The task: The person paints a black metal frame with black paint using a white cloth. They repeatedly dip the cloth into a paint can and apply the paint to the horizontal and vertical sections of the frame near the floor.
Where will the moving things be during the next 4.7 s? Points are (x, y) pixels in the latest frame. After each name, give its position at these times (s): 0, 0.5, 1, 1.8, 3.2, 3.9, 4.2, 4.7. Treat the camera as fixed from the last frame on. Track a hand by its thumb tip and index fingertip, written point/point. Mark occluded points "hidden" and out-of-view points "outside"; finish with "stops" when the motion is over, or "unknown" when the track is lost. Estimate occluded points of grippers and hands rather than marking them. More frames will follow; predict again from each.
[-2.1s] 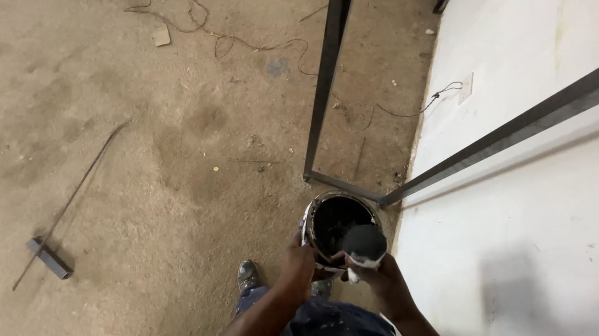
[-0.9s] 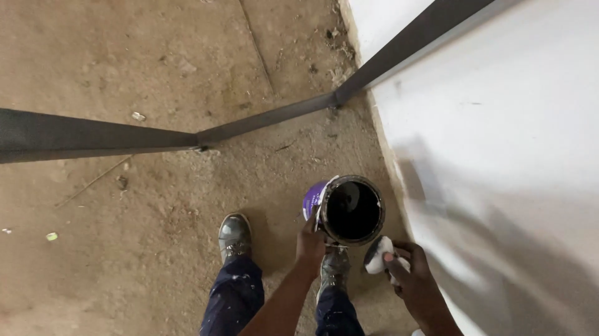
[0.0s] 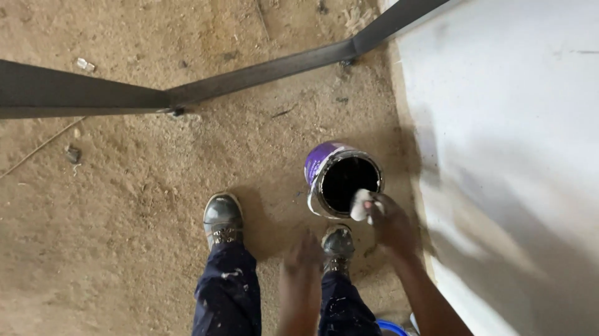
paint-stained white cloth: (362, 205) (344, 173) (346, 175) (338, 185) (344, 189) (263, 124) (195, 88) (282, 56)
left hand: (308, 253)/(313, 237) (327, 256)/(328, 240) (311, 248)/(313, 236) (312, 246)/(318, 233) (307, 242)/(317, 232) (276, 238)/(276, 225) (163, 186)/(160, 173) (99, 236)/(101, 196)
right hand: (369, 201)/(371, 194) (353, 183)/(349, 184) (349, 180)/(350, 179) (342, 179)/(339, 183) (349, 174)/(347, 186) (269, 124)/(269, 116) (201, 96)/(189, 82) (269, 56)/(281, 46)

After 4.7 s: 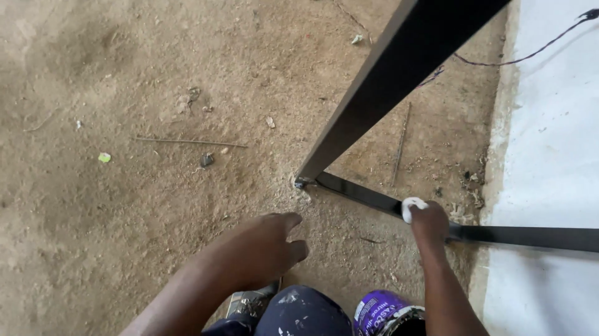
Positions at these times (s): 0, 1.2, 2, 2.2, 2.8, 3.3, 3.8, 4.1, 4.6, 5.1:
purple can of black paint: (388, 317) (388, 317) outside outside (422, 318) (438, 322) stops
paint-stained white cloth: (413, 208) (419, 209) (451, 261) (472, 279) (495, 320) (435, 311) (429, 307) (431, 319) (416, 322) (432, 327)
left hand: (303, 246)/(300, 217) (356, 247)/(351, 226) (399, 332)/(400, 313) (384, 334)/outside (394, 298)/(390, 298) (406, 287)/(405, 285) (410, 292)/(409, 292) (405, 283)/(404, 284) (400, 274)/(405, 272) (406, 281)/(420, 280)
right hand: (405, 203)/(414, 202) (418, 211)/(425, 206) (460, 254)/(455, 251) (476, 278)/(472, 277) (506, 328)/(504, 320) (435, 307)/(435, 296) (435, 308)/(437, 318) (440, 307)/(432, 313) (422, 310)/(423, 308) (444, 315)/(434, 320)

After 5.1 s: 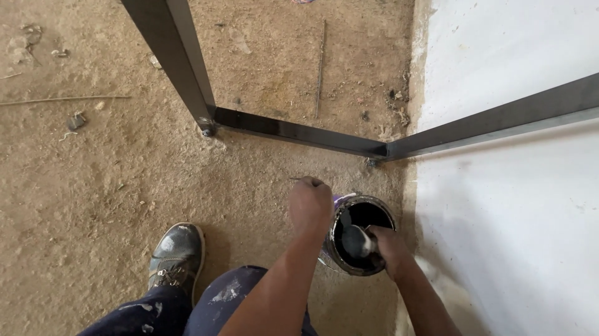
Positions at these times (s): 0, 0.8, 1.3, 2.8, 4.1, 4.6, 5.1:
paint-stained white cloth: (358, 242) (352, 229) (354, 243) (391, 182) (309, 132) (275, 127) (355, 142)
left hand: (318, 200)/(332, 195) (324, 195)/(332, 194) (329, 196)/(337, 193) (326, 188)/(334, 185) (276, 157)/(275, 152) (241, 161)/(245, 162) (267, 160)/(268, 159)
right hand: (367, 227)/(360, 234) (357, 222)/(358, 234) (360, 225)/(358, 228) (395, 175)/(393, 173) (315, 128)/(321, 127) (273, 131)/(279, 124) (360, 138)/(365, 139)

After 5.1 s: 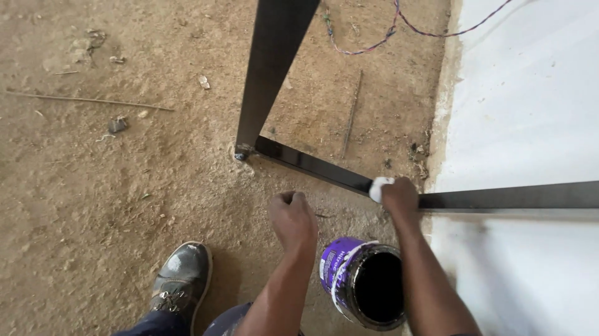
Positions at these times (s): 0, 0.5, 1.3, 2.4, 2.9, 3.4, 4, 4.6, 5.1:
purple can of black paint: (367, 283) (367, 283) (367, 283) (367, 283) (389, 283) (383, 288) (353, 289) stops
paint-stained white cloth: (380, 189) (284, 162) (360, 168) (356, 199) (421, 250) (419, 260) (411, 227) (405, 189) (406, 201)
left hand: (305, 197)/(305, 196) (268, 188)/(261, 187) (303, 200)/(305, 203) (335, 211)/(332, 214) (366, 265)/(360, 273) (345, 259)/(344, 254) (351, 245)/(345, 241) (350, 241)/(342, 233) (347, 238)/(339, 232)
right hand: (386, 187)/(389, 187) (288, 166)/(291, 161) (357, 157)/(356, 160) (359, 204)/(362, 196) (422, 257)/(408, 252) (421, 268)/(405, 261) (413, 227)/(418, 219) (405, 198)/(403, 204) (408, 206)/(408, 204)

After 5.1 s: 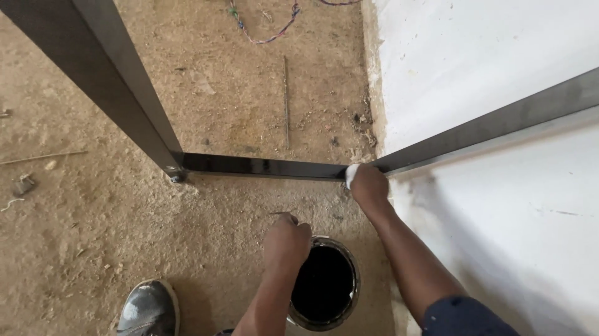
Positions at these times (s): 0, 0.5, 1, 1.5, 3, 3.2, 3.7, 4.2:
paint-stained white cloth: (352, 175) (329, 181) (305, 186) (329, 191) (182, 184) (202, 183) (241, 155) (222, 161)
left hand: (301, 230)/(295, 225) (290, 239)/(291, 238) (283, 226)/(286, 221) (285, 212)/(293, 208) (162, 216)/(150, 201) (149, 218)/(137, 204) (166, 211)/(160, 198) (175, 204)/(172, 192)
right hand: (354, 180)/(355, 177) (325, 155)/(329, 161) (312, 179)/(307, 184) (322, 203)/(321, 195) (182, 183)/(188, 185) (194, 187)/(198, 180) (248, 166)/(254, 151) (231, 165)/(227, 155)

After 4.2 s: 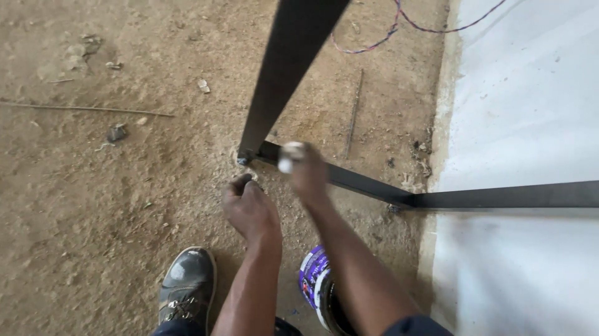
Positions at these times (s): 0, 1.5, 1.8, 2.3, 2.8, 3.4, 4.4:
paint-stained white cloth: (290, 157) (261, 164) (281, 189) (235, 162) (406, 91) (247, 187) (271, 192)
left hand: (254, 188)/(253, 176) (228, 193)/(226, 185) (216, 193)/(213, 183) (192, 201)/(189, 188) (193, 199)/(192, 186) (229, 195)/(226, 180) (245, 186)/(243, 174)
right hand: (298, 163)/(296, 152) (257, 171)/(258, 170) (276, 182)/(283, 189) (233, 165)/(233, 163) (393, 118)/(384, 101) (248, 202)/(241, 188) (271, 197)/(270, 189)

